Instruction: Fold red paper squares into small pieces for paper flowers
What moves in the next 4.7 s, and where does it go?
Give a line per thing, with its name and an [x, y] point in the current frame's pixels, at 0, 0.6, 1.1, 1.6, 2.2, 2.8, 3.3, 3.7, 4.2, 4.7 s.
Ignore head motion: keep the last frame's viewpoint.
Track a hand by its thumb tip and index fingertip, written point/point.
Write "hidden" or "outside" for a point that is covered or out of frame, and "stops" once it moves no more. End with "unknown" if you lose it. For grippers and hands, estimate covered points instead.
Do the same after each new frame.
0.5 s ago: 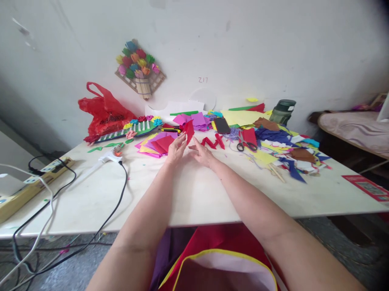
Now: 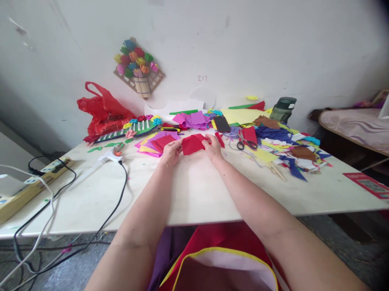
red paper square: [193, 144] [195, 148] [192, 148] [193, 152] [191, 154] [192, 157] stops
left hand: [182, 140]/[183, 141] [183, 143]/[182, 144] [186, 146]/[186, 143] [186, 149]/[182, 149] [178, 137]/[183, 143] [188, 149]/[185, 150] [188, 151]/[186, 150] [188, 150]/[186, 148] [185, 149]/[186, 145] [186, 147]/[185, 146]
right hand: [203, 140]/[204, 135] [203, 140]/[208, 146] [200, 143]/[203, 146] [203, 146]/[196, 144] [197, 147]/[199, 147] [195, 149]/[196, 149] [196, 149]/[197, 147] stops

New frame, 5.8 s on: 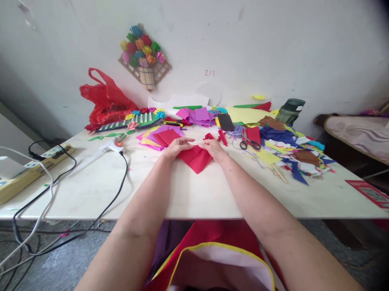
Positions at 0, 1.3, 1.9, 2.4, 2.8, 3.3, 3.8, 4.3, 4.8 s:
red paper square: [196, 157] [196, 154] [198, 147] [199, 148] [196, 153] [196, 150] [196, 150] stops
left hand: [193, 147]/[195, 142] [195, 147]/[190, 149] [193, 140]/[189, 143] [194, 142]/[188, 148] [195, 143]/[190, 147] [191, 139]/[188, 145] stops
right hand: [198, 144]/[201, 148] [204, 136]/[203, 143] [199, 142]/[199, 140] [198, 145]/[200, 141] [195, 150]/[195, 145] [198, 141]/[197, 142] [200, 141]/[199, 143] [200, 144]/[197, 140] [202, 145]/[197, 143]

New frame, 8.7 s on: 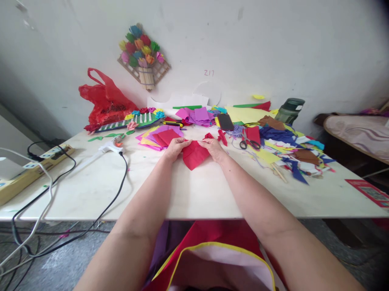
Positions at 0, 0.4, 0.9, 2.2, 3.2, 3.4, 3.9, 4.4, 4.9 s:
red paper square: [194, 154] [201, 154] [199, 144] [195, 145] [196, 148] stops
left hand: [192, 142]/[189, 146] [196, 149]/[191, 151] [194, 141]/[190, 146] [192, 137]/[185, 146] [191, 139]/[187, 145] stops
right hand: [198, 142]/[200, 146] [200, 141]/[202, 142] [203, 137]/[202, 138] [194, 150]/[195, 141] [198, 142]/[197, 139] [197, 142]/[197, 138] [198, 143]/[195, 140] [199, 144]/[195, 142] [201, 146]/[194, 144]

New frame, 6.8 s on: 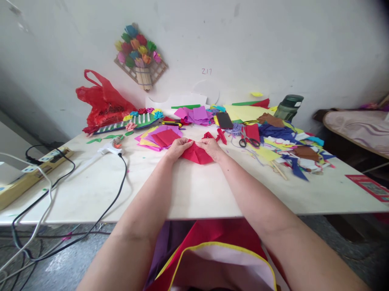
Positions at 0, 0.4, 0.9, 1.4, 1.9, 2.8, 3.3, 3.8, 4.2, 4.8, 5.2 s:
red paper square: [196, 153] [196, 154] [196, 154] [195, 153] [195, 151] [194, 145] [191, 139] [191, 144] stops
left hand: [194, 142]/[192, 145] [193, 143]/[190, 146] [193, 142]/[189, 145] [193, 142]/[189, 144] [193, 142]/[190, 145] [188, 137]/[185, 142] [183, 134]/[181, 138] [187, 138]/[183, 140] [189, 141]/[185, 142] stops
right hand: [196, 143]/[200, 148] [196, 144]/[198, 148] [195, 144]/[198, 149] [195, 143]/[201, 148] [197, 141]/[201, 147] [201, 135]/[201, 141] [196, 141]/[199, 143] [197, 145]/[200, 145] [198, 142]/[203, 143] stops

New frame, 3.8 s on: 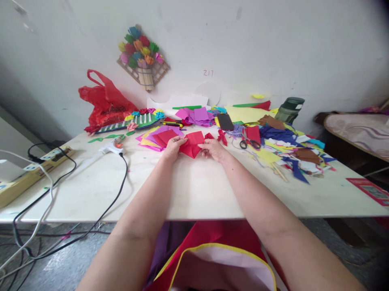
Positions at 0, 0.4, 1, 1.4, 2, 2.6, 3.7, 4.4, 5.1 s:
red paper square: [192, 145] [193, 146] [194, 147] [194, 147] [193, 149] [193, 151] stops

